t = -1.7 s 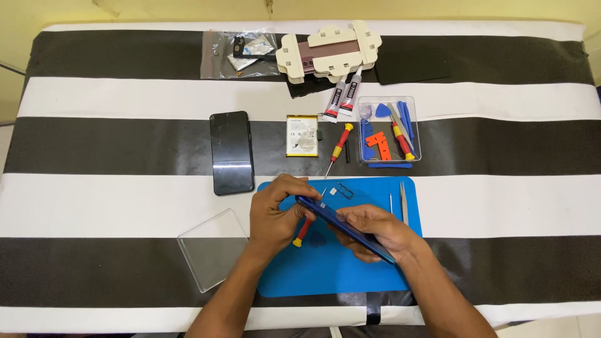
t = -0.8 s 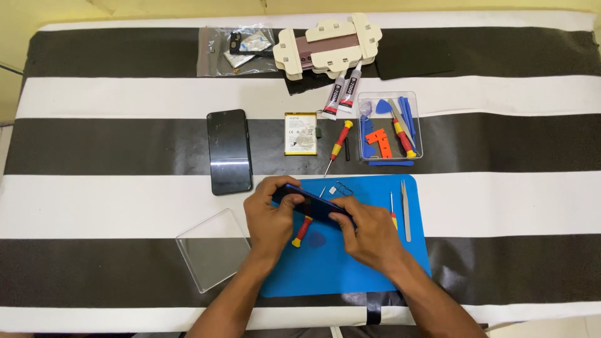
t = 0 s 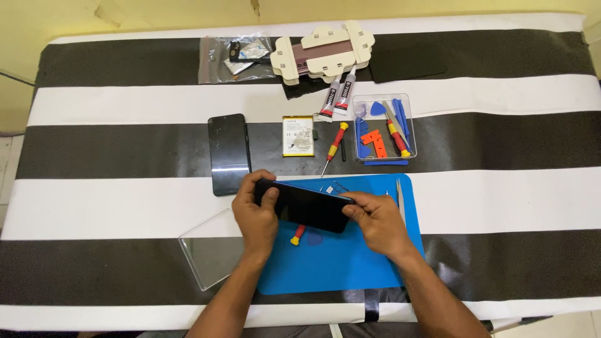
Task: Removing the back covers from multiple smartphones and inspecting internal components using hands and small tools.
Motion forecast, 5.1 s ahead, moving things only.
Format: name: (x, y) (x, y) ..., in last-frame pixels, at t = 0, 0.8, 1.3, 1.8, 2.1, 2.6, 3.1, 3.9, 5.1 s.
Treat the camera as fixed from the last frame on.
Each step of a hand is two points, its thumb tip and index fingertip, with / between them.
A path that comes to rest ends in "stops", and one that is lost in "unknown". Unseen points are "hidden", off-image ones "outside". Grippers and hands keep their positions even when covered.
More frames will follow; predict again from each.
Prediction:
blue smartphone: (304, 207) (316, 200) (316, 209) (316, 216) (314, 212) (317, 214) (314, 215) (316, 209) (331, 201)
left hand: (274, 185)/(274, 179) (290, 189)/(295, 193) (297, 188)/(298, 194) (306, 191)/(303, 203) (305, 188)/(306, 206) (295, 205)/(306, 199) (296, 187)/(300, 201) (283, 205)/(297, 196) (320, 196)/(327, 191)
right hand: (344, 205)/(335, 198) (351, 199)/(341, 189) (338, 213)/(334, 199) (328, 214)/(321, 200) (330, 219)/(326, 203) (328, 223)/(329, 203) (326, 212)/(326, 201) (335, 220)/(337, 206) (347, 203)/(347, 190)

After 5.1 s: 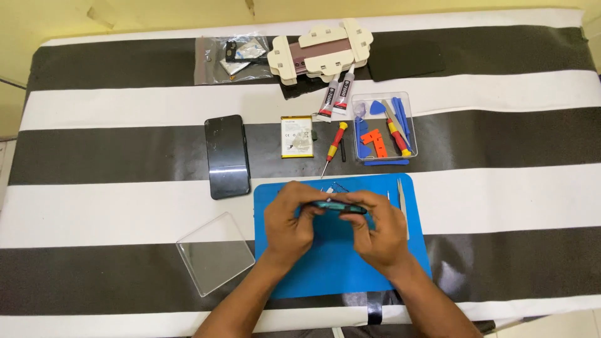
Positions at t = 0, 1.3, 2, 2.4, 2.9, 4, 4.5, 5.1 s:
blue smartphone: (331, 206) (313, 193) (320, 187) (328, 190) (324, 197) (291, 190) (295, 197) (297, 193)
left hand: (320, 201)/(326, 195) (305, 188)/(303, 188) (296, 179)/(311, 182) (297, 181)/(319, 181) (306, 189)/(315, 173) (269, 177)/(283, 187) (276, 186)/(293, 198) (296, 189)/(294, 173)
right hand: (347, 208)/(347, 194) (332, 192)/(324, 190) (331, 189)/(328, 167) (342, 189)/(335, 182) (340, 195)/(338, 200) (299, 228)/(301, 190) (301, 229)/(306, 200) (312, 221)/(317, 196)

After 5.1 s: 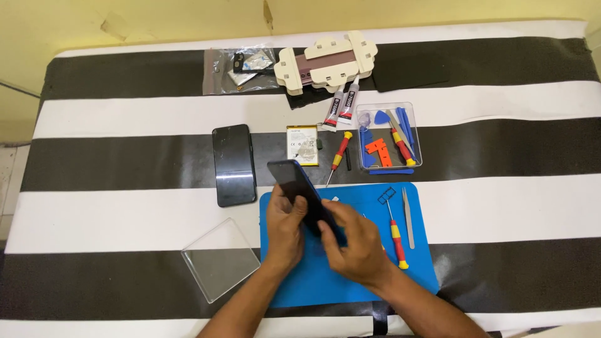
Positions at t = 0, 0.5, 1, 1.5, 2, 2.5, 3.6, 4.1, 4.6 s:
blue smartphone: (304, 200) (314, 207) (314, 208) (310, 207) (308, 209) (309, 208) (307, 209) (322, 218) (325, 219)
left hand: (303, 196)/(301, 180) (326, 204)/(311, 181) (326, 205)/(312, 183) (325, 199)/(310, 183) (320, 206)/(303, 187) (321, 205)/(305, 188) (321, 205)/(303, 188) (336, 213)/(325, 186) (339, 212)/(330, 188)
right hand: (319, 228)/(324, 204) (333, 216)/(337, 196) (334, 217)/(335, 190) (332, 213)/(334, 193) (331, 218)/(336, 206) (331, 218)/(337, 205) (335, 219)/(339, 205) (337, 220)/(347, 223) (341, 221)/(347, 223)

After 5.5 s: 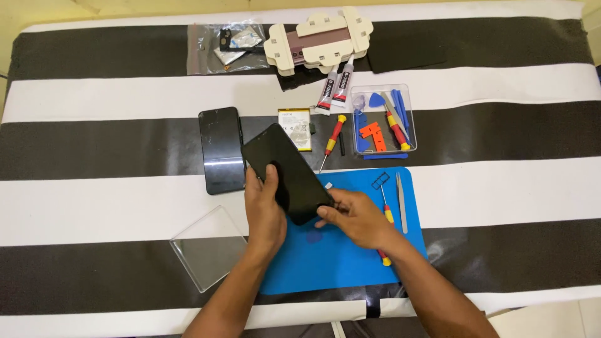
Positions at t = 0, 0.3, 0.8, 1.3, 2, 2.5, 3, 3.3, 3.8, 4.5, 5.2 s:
blue smartphone: (288, 174) (303, 164) (306, 161) (298, 190) (322, 188) (324, 194) (335, 194) (324, 208) (339, 174) (273, 146) (230, 132)
black smartphone with cracked screen: (222, 150) (222, 150) (222, 150) (222, 150) (222, 150) (222, 150) (222, 150) (222, 150) (222, 150) (222, 150) (190, 132)
left hand: (270, 162)/(261, 148) (301, 177)/(294, 154) (307, 178)/(293, 160) (263, 177)/(271, 177) (290, 180)/(285, 175) (314, 191)/(321, 186) (311, 197)/(321, 169) (308, 208)/(316, 200) (300, 195)/(265, 160) (229, 145)/(180, 126) (207, 145)/(181, 126)
right hand: (315, 210)/(306, 204) (336, 195)/(327, 189) (324, 199)/(326, 190) (324, 214)/(320, 190) (356, 193)/(375, 162) (357, 200)/(359, 189) (363, 202)/(365, 191) (331, 217)/(330, 198) (405, 183)/(400, 182) (281, 160)/(281, 156) (245, 139)/(254, 146)

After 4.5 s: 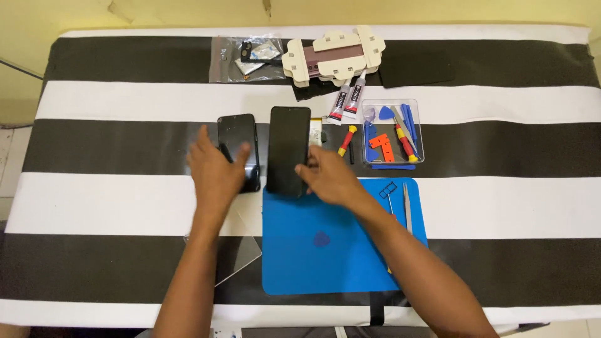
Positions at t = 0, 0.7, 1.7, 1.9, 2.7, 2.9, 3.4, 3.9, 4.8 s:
blue smartphone: (288, 151) (246, 136) (259, 127) stops
black smartphone with cracked screen: (239, 150) (209, 135) stops
bronze smartphone: (333, 55) (333, 55) (333, 55) (333, 55) (336, 58) (335, 57) (340, 59) (334, 69) (318, 88)
cream plastic clamp: (371, 47) (371, 47) (371, 47) (371, 47) (371, 47) (371, 47) (376, 55) (374, 63) (437, 91)
cream plastic clamp: (335, 40) (335, 40) (335, 40) (335, 40) (335, 40) (335, 40) (335, 40) (335, 40) (327, 72)
cream plastic clamp: (295, 61) (295, 61) (295, 61) (295, 61) (299, 86) (299, 83) (295, 75) (292, 65) (275, 80)
cream plastic clamp: (342, 69) (342, 69) (342, 69) (342, 69) (342, 69) (342, 69) (342, 69) (342, 69) (324, 105)
left hand: (247, 148)/(202, 129) (225, 148)/(202, 129) (230, 148)/(217, 132) (254, 129)/(246, 112) (323, 74)/(303, 42) (317, 85)/(305, 47) (312, 78)/(312, 44) (302, 77)/(290, 38) (293, 85)/(285, 64)
right hand: (295, 165)/(295, 161) (260, 144)/(268, 151) (344, 191)/(339, 170) (394, 176)/(393, 153) (444, 149)/(442, 139) (430, 95)/(430, 84) (379, 54)/(383, 47) (379, 66)/(380, 53) (438, 83)/(452, 77)

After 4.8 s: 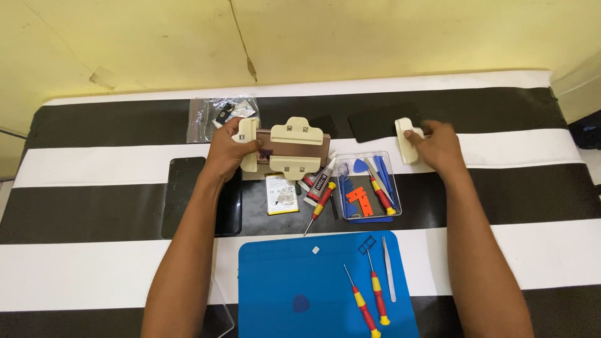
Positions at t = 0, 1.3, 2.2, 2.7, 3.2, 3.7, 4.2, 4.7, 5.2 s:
bronze smartphone: (288, 148) (288, 243) (273, 266) (262, 254) (295, 252) (325, 231) (323, 230) (352, 209) (361, 203)
cream plastic clamp: (408, 140) (416, 147) (274, 147) stops
cream plastic clamp: (297, 132) (413, 126) (283, 139) (303, 141) stops
cream plastic clamp: (246, 143) (242, 228) (223, 247) (212, 235) (241, 220) (282, 236) stops
cream plastic clamp: (294, 166) (291, 265) (277, 287) (269, 274) (296, 271) (312, 248) (305, 244) (257, 195) (288, 211)
left hand: (264, 146)/(256, 127) (264, 226)/(264, 199) (254, 247)/(253, 215) (249, 236)/(248, 209) (269, 189)/(262, 183) (275, 221)/(265, 194) (297, 238)/(290, 233) (249, 185)/(246, 189) (295, 221)/(280, 201)
right hand: (408, 133)/(422, 126) (415, 128)/(427, 128) (291, 149)/(289, 136) (301, 152)/(307, 129) (312, 248)/(305, 242) (337, 232)/(329, 222) (335, 230)/(326, 222) (366, 209)/(354, 202) (373, 200)/(362, 194)

